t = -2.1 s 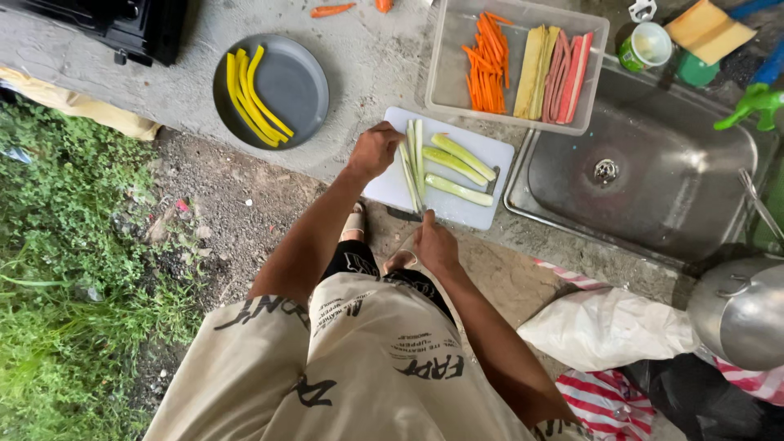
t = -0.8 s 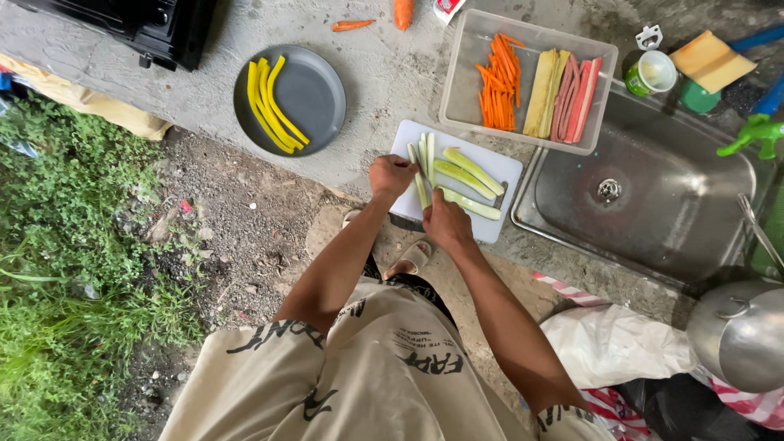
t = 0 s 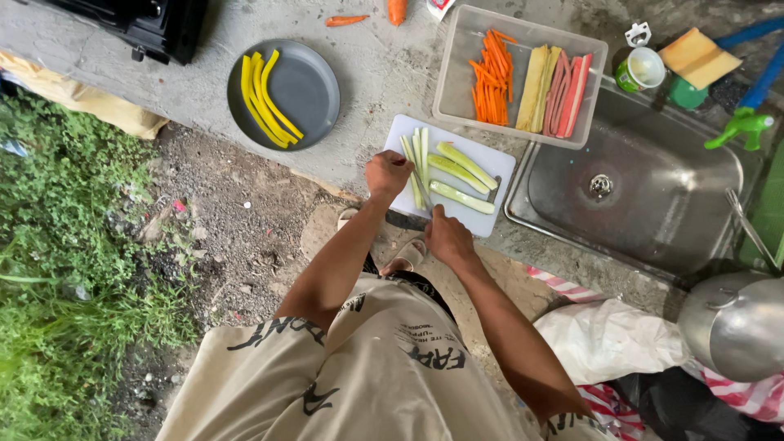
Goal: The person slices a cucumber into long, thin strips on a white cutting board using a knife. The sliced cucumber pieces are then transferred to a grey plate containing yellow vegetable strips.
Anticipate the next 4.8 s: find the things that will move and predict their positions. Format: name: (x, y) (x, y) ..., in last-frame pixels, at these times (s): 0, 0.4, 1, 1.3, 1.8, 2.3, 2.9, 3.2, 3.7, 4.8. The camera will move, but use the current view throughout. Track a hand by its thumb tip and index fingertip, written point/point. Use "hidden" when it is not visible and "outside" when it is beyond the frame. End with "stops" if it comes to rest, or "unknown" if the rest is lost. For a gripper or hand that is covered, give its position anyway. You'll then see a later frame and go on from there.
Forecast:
knife with blue handle: (432, 211) (435, 239) (438, 244) (434, 234) (430, 220) (428, 218) (457, 229) (463, 229) (458, 220) (463, 232)
bunch of thin cucumber strips: (415, 168) (415, 168) (417, 169) (410, 166) (418, 167) (418, 163) (421, 164) (413, 159) (339, 134) (291, 95)
left hand: (411, 164)/(402, 161) (407, 162)/(401, 157) (413, 177)/(403, 170) (398, 174)/(391, 163) (403, 176)/(396, 166) (394, 150)/(394, 153) (428, 162)/(409, 149) (420, 159)/(407, 152) (341, 114)/(342, 115) (287, 86)/(271, 74)
right hand: (428, 231)/(438, 219) (431, 263)/(439, 248) (438, 262)/(446, 250) (433, 250)/(440, 243) (425, 230)/(433, 224) (425, 226)/(432, 225) (451, 230)/(455, 227) (458, 230)/(458, 228) (452, 224)/(456, 229) (456, 232)/(455, 241)

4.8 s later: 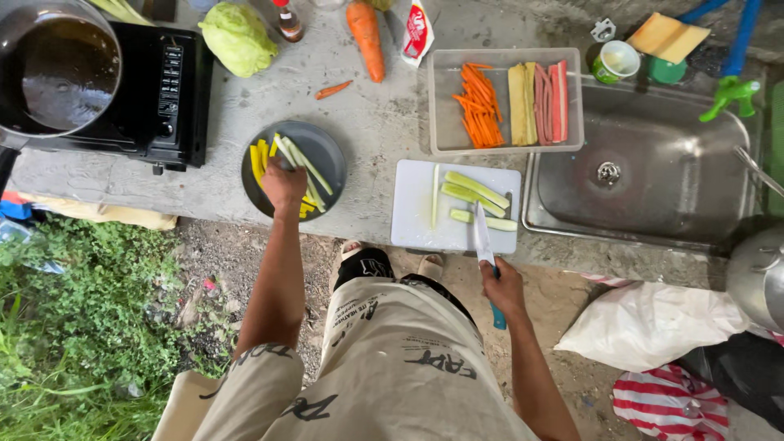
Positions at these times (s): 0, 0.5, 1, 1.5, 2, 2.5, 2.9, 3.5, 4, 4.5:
knife with blue handle: (488, 260) (502, 262) (489, 253) (464, 251) (488, 261) (555, 267) (506, 257) (448, 235) (436, 229) (430, 218)
single thin cucumber strip: (435, 195) (435, 195) (312, 171) hidden hidden hidden hidden hidden hidden hidden
long pale cucumber wedge: (484, 220) (484, 220) (484, 220) (484, 220) (484, 220) (483, 231) (434, 213) (423, 209) stops
left hand: (297, 164)/(282, 157) (435, 206)/(424, 183) (321, 179)/(317, 173) (319, 208)/(317, 179) (328, 187)/(334, 189) (485, 241)/(496, 222) (438, 206)/(426, 201) (418, 228)/(409, 197) (421, 221)/(412, 190) (421, 221)/(411, 188)
right hand: (481, 262)/(482, 270) (497, 264)/(496, 270) (484, 253)/(485, 263) (459, 251)/(460, 259) (482, 263)/(480, 271) (549, 270)/(549, 280) (505, 261)/(507, 254) (448, 245)/(454, 239) (436, 247)/(443, 236) (429, 236)/(436, 224)

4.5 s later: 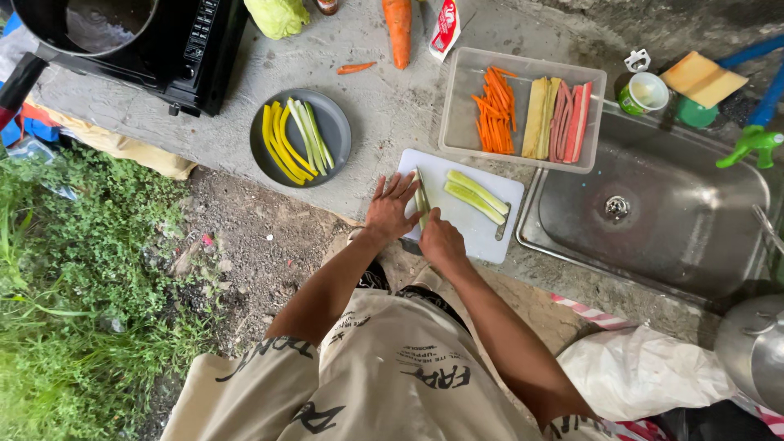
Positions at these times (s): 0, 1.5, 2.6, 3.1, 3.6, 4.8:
knife with blue handle: (430, 214) (438, 238) (431, 214) (434, 218) (434, 229) (438, 230)
right hand: (426, 232)/(435, 221) (431, 256)/(442, 244) (424, 234)/(436, 220) (427, 240)/(439, 226) (428, 250)/(440, 237) (432, 252)/(443, 239)

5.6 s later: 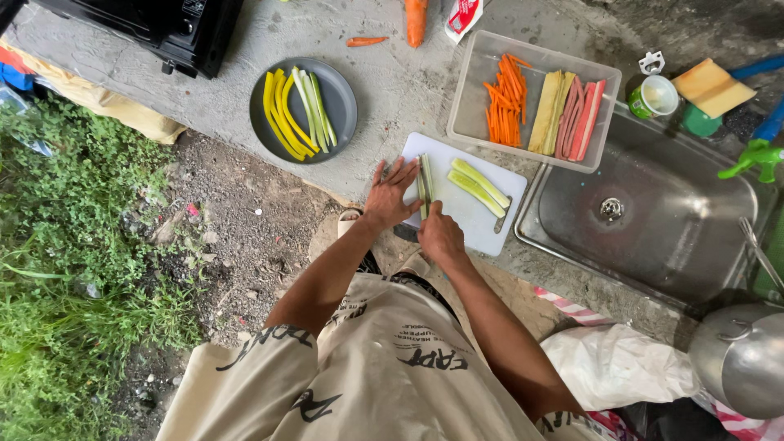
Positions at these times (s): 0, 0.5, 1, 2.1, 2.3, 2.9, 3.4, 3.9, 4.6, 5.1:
knife with blue handle: (430, 206) (431, 206) (435, 210) (431, 205) (431, 205) (433, 211) (435, 216) (436, 216) (438, 218) (441, 249)
left hand: (421, 205)/(417, 166) (421, 204)/(417, 165) (420, 195)/(420, 169) (418, 192)/(417, 165) (419, 191)/(417, 165) (419, 191)/(418, 164) (417, 195)/(418, 177) (421, 205)/(421, 205) stops
right hand: (422, 231)/(435, 213) (423, 222)/(435, 210) (425, 231)/(438, 216) (422, 226)/(435, 211) (422, 226)/(434, 211) (426, 233)/(439, 217) (428, 235)/(440, 222) (427, 238)/(440, 221) (426, 238)/(441, 222) (438, 267)/(448, 258)

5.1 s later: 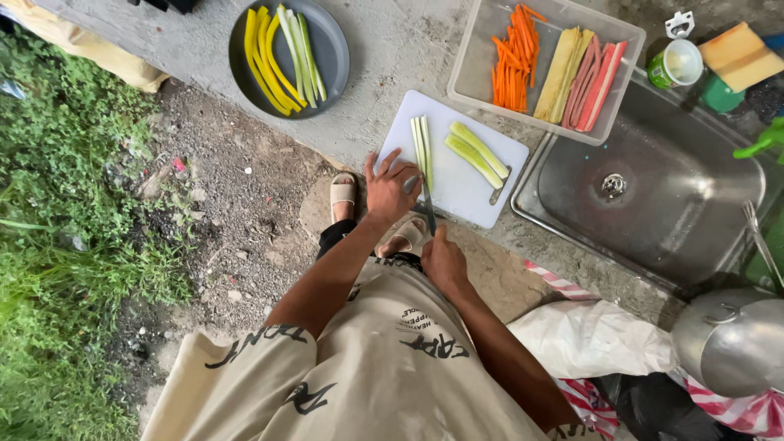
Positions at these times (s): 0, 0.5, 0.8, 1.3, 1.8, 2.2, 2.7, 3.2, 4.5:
knife with blue handle: (432, 223) (429, 187) (433, 183) (432, 210) (435, 233) (434, 207) (434, 192) (424, 162) (464, 227)
long pale cucumber wedge: (421, 153) (421, 153) (421, 153) (421, 153) (421, 153) (421, 153) (421, 153) (421, 153) (443, 167)
left hand: (418, 181)/(417, 176) (414, 186)/(415, 175) (412, 177)/(412, 172) (411, 158)/(411, 151) (410, 162)/(408, 150) (409, 164)/(409, 154) (407, 153)/(407, 144) (408, 146)/(406, 141) (428, 150)/(417, 143)
right hand: (429, 241)/(439, 232) (423, 203)/(437, 188) (427, 203)/(440, 184) (430, 233)/(443, 215) (433, 259)/(442, 244) (429, 221)/(440, 209) (430, 209)/(438, 196) (421, 178)/(434, 162) (459, 225)/(457, 226)

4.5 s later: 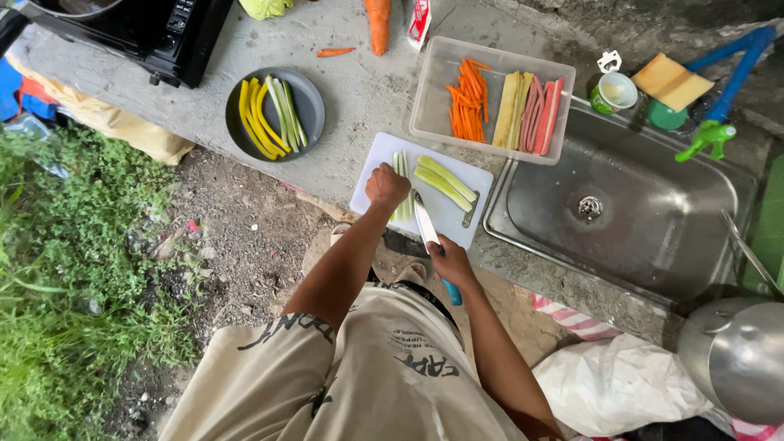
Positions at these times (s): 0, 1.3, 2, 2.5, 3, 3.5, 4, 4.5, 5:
knife with blue handle: (434, 245) (387, 218) (379, 201) (380, 200) (392, 208) (403, 223) (459, 245) (456, 255) (444, 246)
long pale cucumber wedge: (401, 186) (254, 107) (266, 107) (259, 107) (267, 111) (260, 101) (269, 107) stops
long green cucumber wedge: (442, 187) (442, 187) (442, 187) (442, 187) (442, 187) (442, 187) (436, 191) (405, 207) (408, 207)
left hand: (398, 178)/(389, 173) (266, 104)/(256, 100) (281, 101)/(264, 101) (260, 110)/(256, 107) (253, 108)/(269, 105) (268, 131)/(283, 129) (414, 199)/(426, 193) (410, 205)/(414, 199) (408, 204)/(410, 202)
right hand: (428, 243)/(429, 245) (380, 215)/(387, 227) (371, 198)/(374, 210) (373, 195)/(377, 208) (385, 206)/(389, 220) (397, 220)/(398, 232) (454, 241)/(452, 252) (457, 255)/(449, 265) (442, 239)/(437, 256)

